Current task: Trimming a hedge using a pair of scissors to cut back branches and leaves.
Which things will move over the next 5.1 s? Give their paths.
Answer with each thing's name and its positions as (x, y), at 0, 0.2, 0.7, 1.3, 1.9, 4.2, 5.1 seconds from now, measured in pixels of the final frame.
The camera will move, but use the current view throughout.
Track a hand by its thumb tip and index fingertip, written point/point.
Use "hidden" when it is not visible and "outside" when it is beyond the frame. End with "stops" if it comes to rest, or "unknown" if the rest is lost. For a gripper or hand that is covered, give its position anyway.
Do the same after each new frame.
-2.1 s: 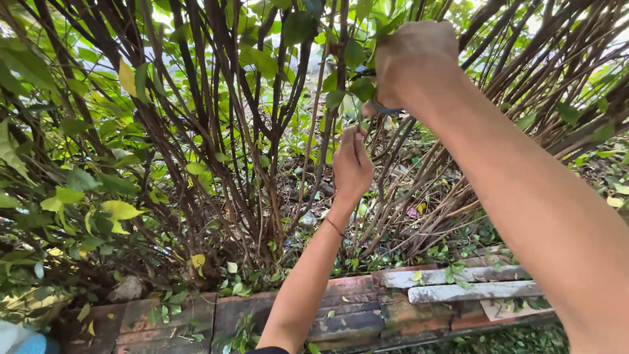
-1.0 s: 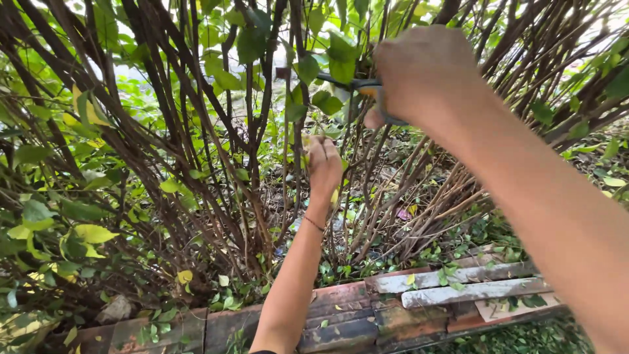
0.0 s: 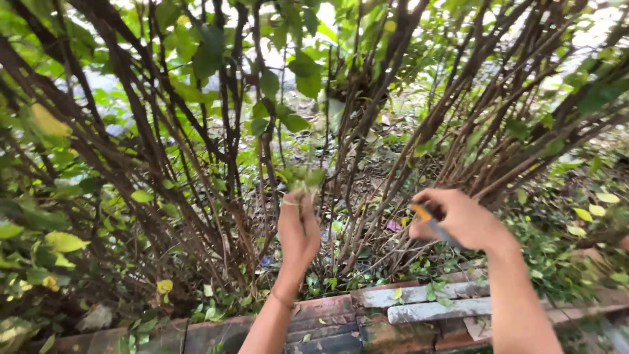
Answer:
grey and orange scissors: (421, 211) (412, 213) (397, 196) (405, 192) (343, 227) hidden (418, 279)
green leafy sprig: (303, 180) (295, 216) (242, 294) (306, 256) (296, 268) hidden hidden
left hand: (305, 199)/(304, 192) (283, 221)/(285, 214) (230, 295)/(235, 293) (294, 254)/(297, 252) (281, 262)/(284, 260) unknown
right hand: (407, 232)/(416, 210) (403, 242)/(396, 214) (389, 224)/(380, 204) (397, 207)/(387, 197) (339, 246)/(341, 234) unknown

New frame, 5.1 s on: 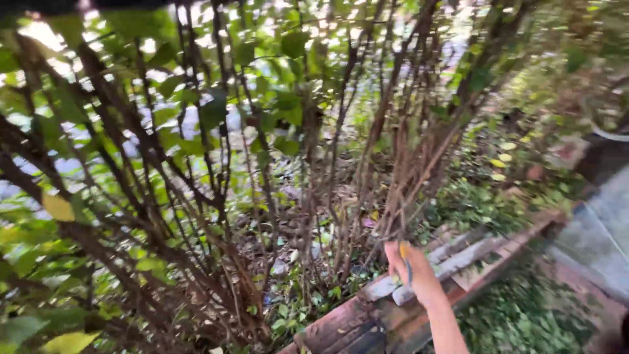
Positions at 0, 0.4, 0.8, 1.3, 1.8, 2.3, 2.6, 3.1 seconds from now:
grey and orange scissors: (403, 250) (386, 163) (385, 147) (383, 148) (388, 156) (406, 142) (404, 115) (402, 117)
right hand: (389, 250)/(393, 268) (371, 154)/(377, 169) (374, 138)/(374, 149) (374, 147)/(378, 158) (376, 156)/(379, 165) (390, 139)/(396, 163) (396, 99)/(387, 125) (394, 101)/(383, 129)

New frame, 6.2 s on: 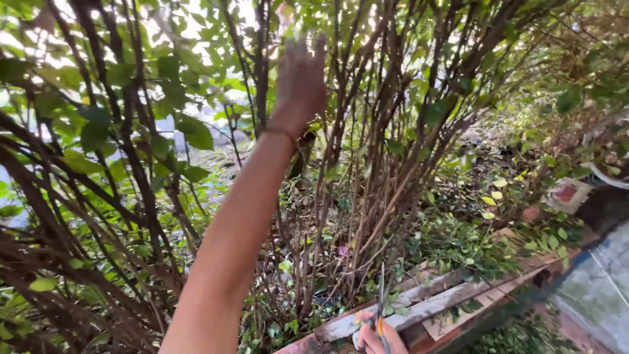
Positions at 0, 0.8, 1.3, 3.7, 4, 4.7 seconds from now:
grey and orange scissors: (380, 320) (354, 160) (349, 140) hidden (361, 329) (294, 213)
left hand: (306, 74)/(317, 30) (294, 67)/(294, 64) (296, 63)/(294, 66) (330, 244)/(323, 229) (306, 185)/(300, 166) (327, 200)/(322, 184)
right hand: (365, 330)/(358, 321) (345, 155)/(334, 173) (342, 128)/(335, 153) unknown

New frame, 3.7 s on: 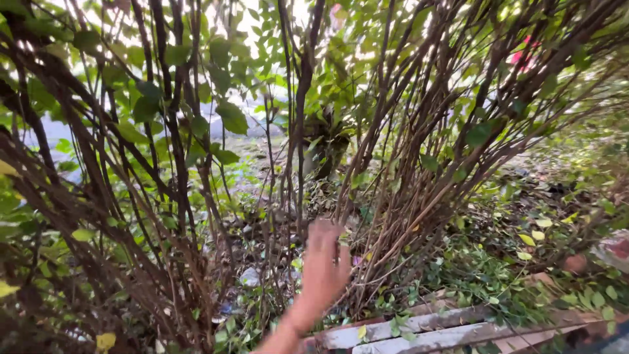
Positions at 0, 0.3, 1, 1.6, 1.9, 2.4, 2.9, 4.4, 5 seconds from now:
grey and orange scissors: hidden (358, 341) (315, 208) (301, 211) (300, 211) (305, 211) (305, 231) (309, 152) (308, 148)
left hand: (344, 245)/(340, 229) (332, 182)/(330, 163) (350, 201)/(348, 184) (340, 223)/(346, 198) (340, 229)/(343, 206) (341, 233)/(343, 222) (348, 254)/(357, 241) (238, 120)/(240, 70) (236, 91)/(222, 84)

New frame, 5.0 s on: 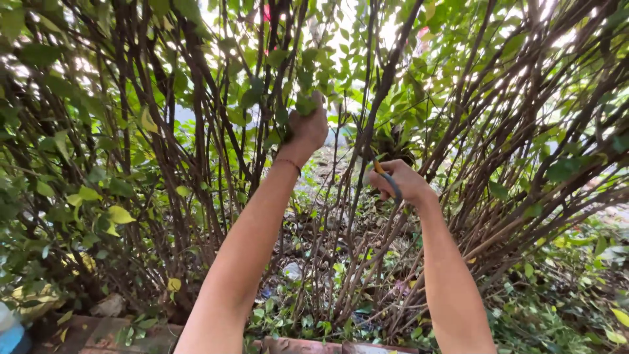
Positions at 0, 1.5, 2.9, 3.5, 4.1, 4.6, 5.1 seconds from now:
grey and orange scissors: (378, 169) (375, 159) (392, 136) (402, 152) (400, 257) (332, 185) (331, 210)
left hand: (324, 107)/(313, 99) (319, 129)/(323, 118) (319, 126)/(321, 116) (320, 130)/(324, 117) (338, 146)/(338, 154) (310, 162)/(310, 151) (318, 142)/(321, 131)
right hand: (366, 175)/(372, 184) (369, 163)/(378, 187) (383, 146)/(388, 157) (386, 161)/(401, 172) (393, 281)/(377, 267) (318, 192)/(323, 205) (320, 214)/(311, 220)

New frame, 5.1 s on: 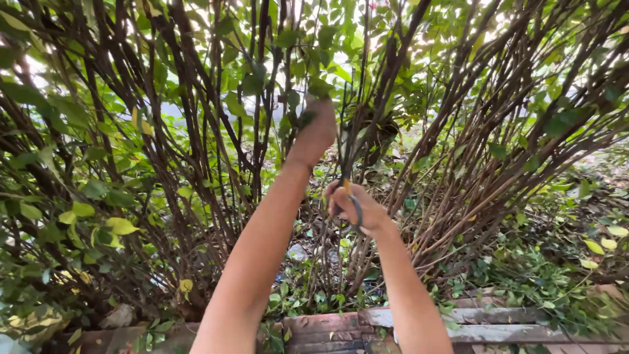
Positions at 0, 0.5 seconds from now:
grey and orange scissors: (346, 185) (322, 173)
left hand: (315, 116)/(316, 104) (282, 95)/(292, 73)
right hand: (338, 190)/(326, 198) (312, 170)/(306, 189)

